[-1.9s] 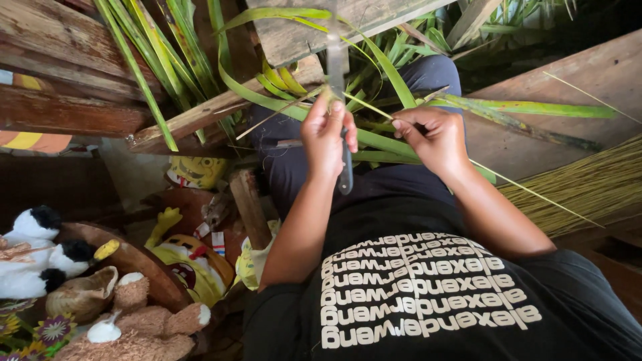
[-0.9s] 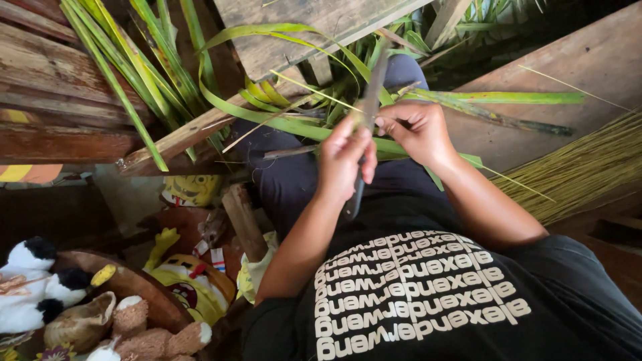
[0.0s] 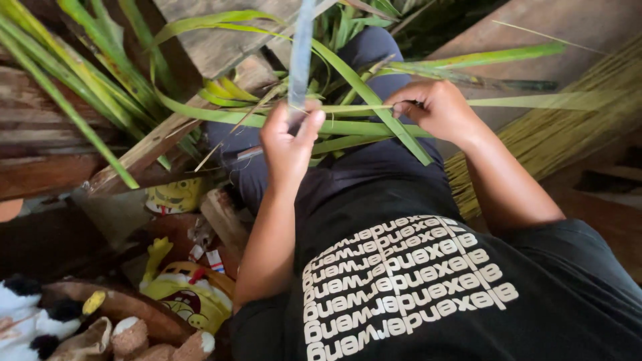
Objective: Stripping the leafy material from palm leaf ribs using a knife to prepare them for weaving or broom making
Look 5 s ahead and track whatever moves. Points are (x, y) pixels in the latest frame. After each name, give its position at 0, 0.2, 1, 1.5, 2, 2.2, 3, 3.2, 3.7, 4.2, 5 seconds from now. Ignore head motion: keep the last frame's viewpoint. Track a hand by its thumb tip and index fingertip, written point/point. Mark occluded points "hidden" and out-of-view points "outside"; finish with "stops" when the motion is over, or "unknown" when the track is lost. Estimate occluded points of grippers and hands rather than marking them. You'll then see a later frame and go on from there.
black-handled knife: (299, 80) (355, 99) (411, 126) (467, 134) (455, 136) (447, 129) (274, 158) (229, 173) (103, 204) (95, 205) (165, 170)
thin palm leaf rib: (441, 103) (465, 93) (511, 103) (545, 116) hidden hidden hidden hidden hidden hidden hidden
green palm leaflet with rib: (65, 105) (65, 105) (65, 105) (65, 105) (65, 105) (65, 105) (65, 105) (65, 105) (65, 105) (68, 198) (127, 143)
left hand: (322, 112)/(313, 103) (360, 127)/(353, 115) (401, 155)/(400, 149) (466, 158)/(466, 153) (463, 151)/(465, 146) (454, 149)/(455, 142) (276, 191)/(259, 166) (240, 204)/(229, 192) (135, 211)/(123, 219) (115, 204)/(99, 207) (192, 187)/(178, 192)
right hand: (396, 106)/(387, 106) (405, 115)/(398, 115) (458, 133)/(452, 124) (491, 142)/(491, 137) (492, 143)/(484, 134) (482, 114)/(474, 106) (283, 130)/(282, 134) (232, 148)/(233, 152) (140, 203)/(135, 197) (115, 203)/(118, 202) (160, 172)/(168, 167)

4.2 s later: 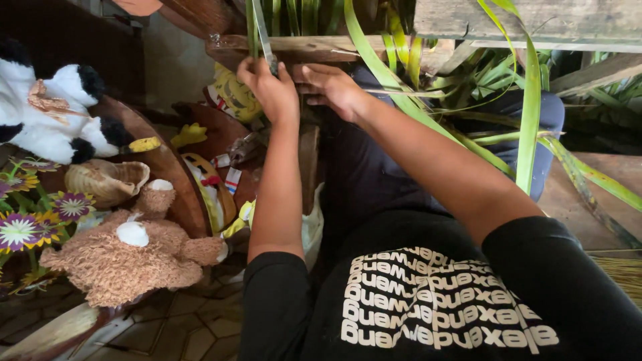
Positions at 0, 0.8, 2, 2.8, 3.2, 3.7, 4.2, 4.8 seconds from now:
black-handled knife: (269, 55) (383, 81) (528, 142) (523, 142) (528, 139) (503, 94) (509, 112) (500, 103)
green palm leaflet with rib: (252, 30) (358, 29) (484, 53) (487, 63) (493, 59) (473, 65) (480, 69) (469, 74)
left hand: (282, 68)/(271, 60) (385, 113)/(376, 108) (512, 158)/(519, 123) (499, 157)/(514, 131) (505, 155)/(515, 127) (490, 116)/(492, 89) (501, 131)/(501, 103) (492, 118)/(489, 92)
right hand: (306, 71)/(294, 70) (367, 77)/(370, 77) (527, 140)/(520, 139) (532, 144)/(518, 150) (532, 143)/(521, 157) (523, 147)/(510, 161) (512, 123)/(503, 129) (512, 134)/(504, 139)

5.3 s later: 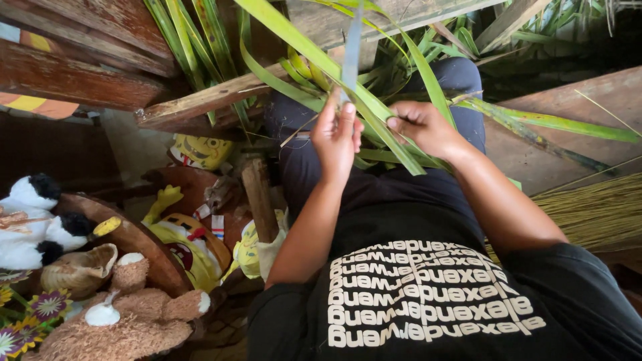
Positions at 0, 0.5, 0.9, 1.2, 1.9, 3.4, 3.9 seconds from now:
black-handled knife: (348, 85) (371, 95) (334, 84) (361, 97) (333, 93) (384, 119) (396, 125)
green palm leaflet with rib: (346, 82) (372, 88) (374, 109) (392, 116) (395, 123) (357, 90) (357, 91)
left hand: (349, 106)/(337, 85) (374, 114)/(363, 92) (339, 105)/(322, 85) (365, 114)/(352, 94) (337, 108)/(323, 89) (380, 134)/(380, 103) (389, 141)/(390, 109)
right hand: (390, 123)/(390, 132) (383, 107)/(380, 110) (391, 124)/(387, 128) (372, 102)/(369, 105) (373, 112)/(372, 117) (407, 116)/(407, 127) (411, 116)/(405, 115)

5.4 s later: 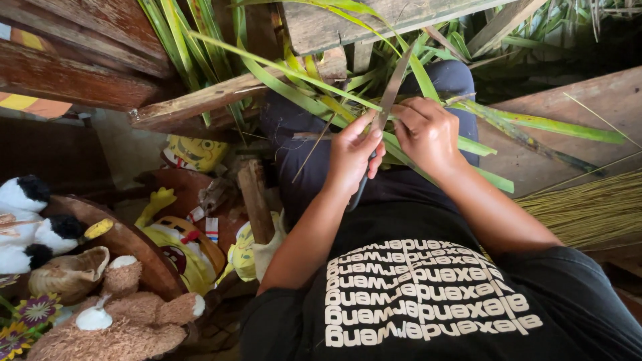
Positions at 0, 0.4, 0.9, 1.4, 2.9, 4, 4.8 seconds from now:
black-handled knife: (381, 120) (362, 109) (363, 107) (336, 93) (361, 104) (308, 92) (304, 93)
green palm leaflet with rib: (356, 100) (365, 109) (367, 108) (381, 122) (415, 126) (450, 115) (390, 112)
left hand: (379, 132)/(374, 110) (362, 123)/(356, 106) (366, 120)/(369, 108) (339, 112)/(343, 104) (362, 119)/(350, 95) (322, 113)/(293, 89) (311, 103)/(309, 86)
right hand: (394, 113)/(393, 111) (393, 122)/(390, 117) (392, 119)/(378, 111) (404, 130)/(392, 124) (377, 111)/(369, 108) (410, 92)/(400, 83) (408, 118)/(402, 119)

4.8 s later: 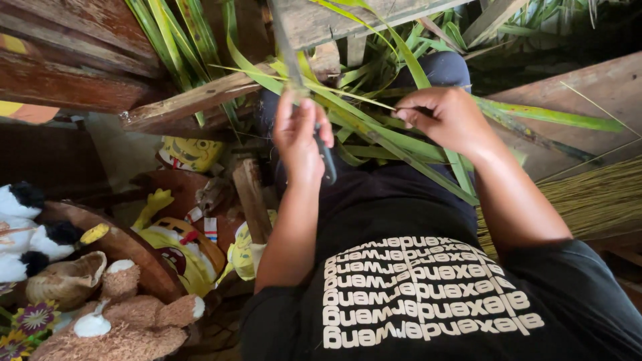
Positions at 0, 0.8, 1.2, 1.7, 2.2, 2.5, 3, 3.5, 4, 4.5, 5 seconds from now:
black-handled knife: (299, 90) (344, 95) (389, 110) (348, 91) (349, 91) (379, 106) (370, 104) (356, 101) (362, 103) (370, 106) (385, 113)
green palm leaflet with rib: (386, 107) (361, 98) (358, 91) (368, 95) (367, 96) (367, 89) (367, 89) (375, 103) (384, 107) (385, 108) (392, 100)
left hand: (306, 101)/(303, 83) (345, 112)/(341, 91) (387, 129)/(382, 93) (350, 110)/(339, 81) (351, 107)/(341, 79) (380, 122)/(372, 91) (370, 119)/(363, 89) (359, 114)/(346, 84) (364, 117)/(354, 89) (370, 119)/(362, 94) (388, 127)/(377, 94)
right hand: (405, 113)/(399, 114) (403, 117)/(403, 119) (402, 110)/(392, 101) (404, 114)/(397, 108) (401, 114)/(394, 111) (399, 107)/(391, 105) (398, 111)/(392, 110) (396, 112)/(389, 113) (394, 112)/(388, 113) (395, 112)/(388, 111) (398, 107)/(393, 106)

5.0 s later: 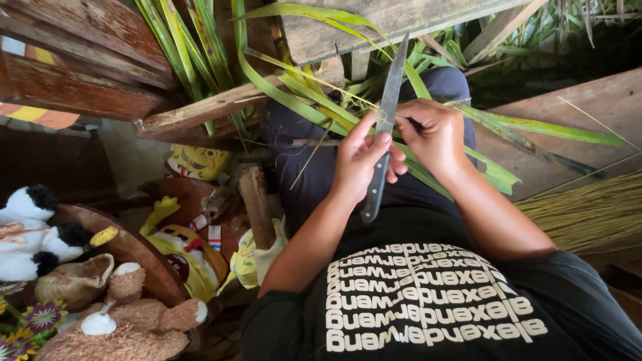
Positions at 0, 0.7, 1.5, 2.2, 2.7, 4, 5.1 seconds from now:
black-handled knife: (385, 124) (371, 121) (386, 119) (366, 113) (385, 120) (367, 118) (376, 122)
green palm leaflet with rib: (391, 112) (407, 114) (402, 124) (397, 127) (402, 125) (413, 124) (410, 133)
left hand: (388, 138)/(377, 106) (373, 125)/(367, 97) (389, 135)/(382, 99) (366, 126)/(362, 96) (388, 137)/(382, 103) (369, 134)/(351, 90) (375, 135)/(368, 100)

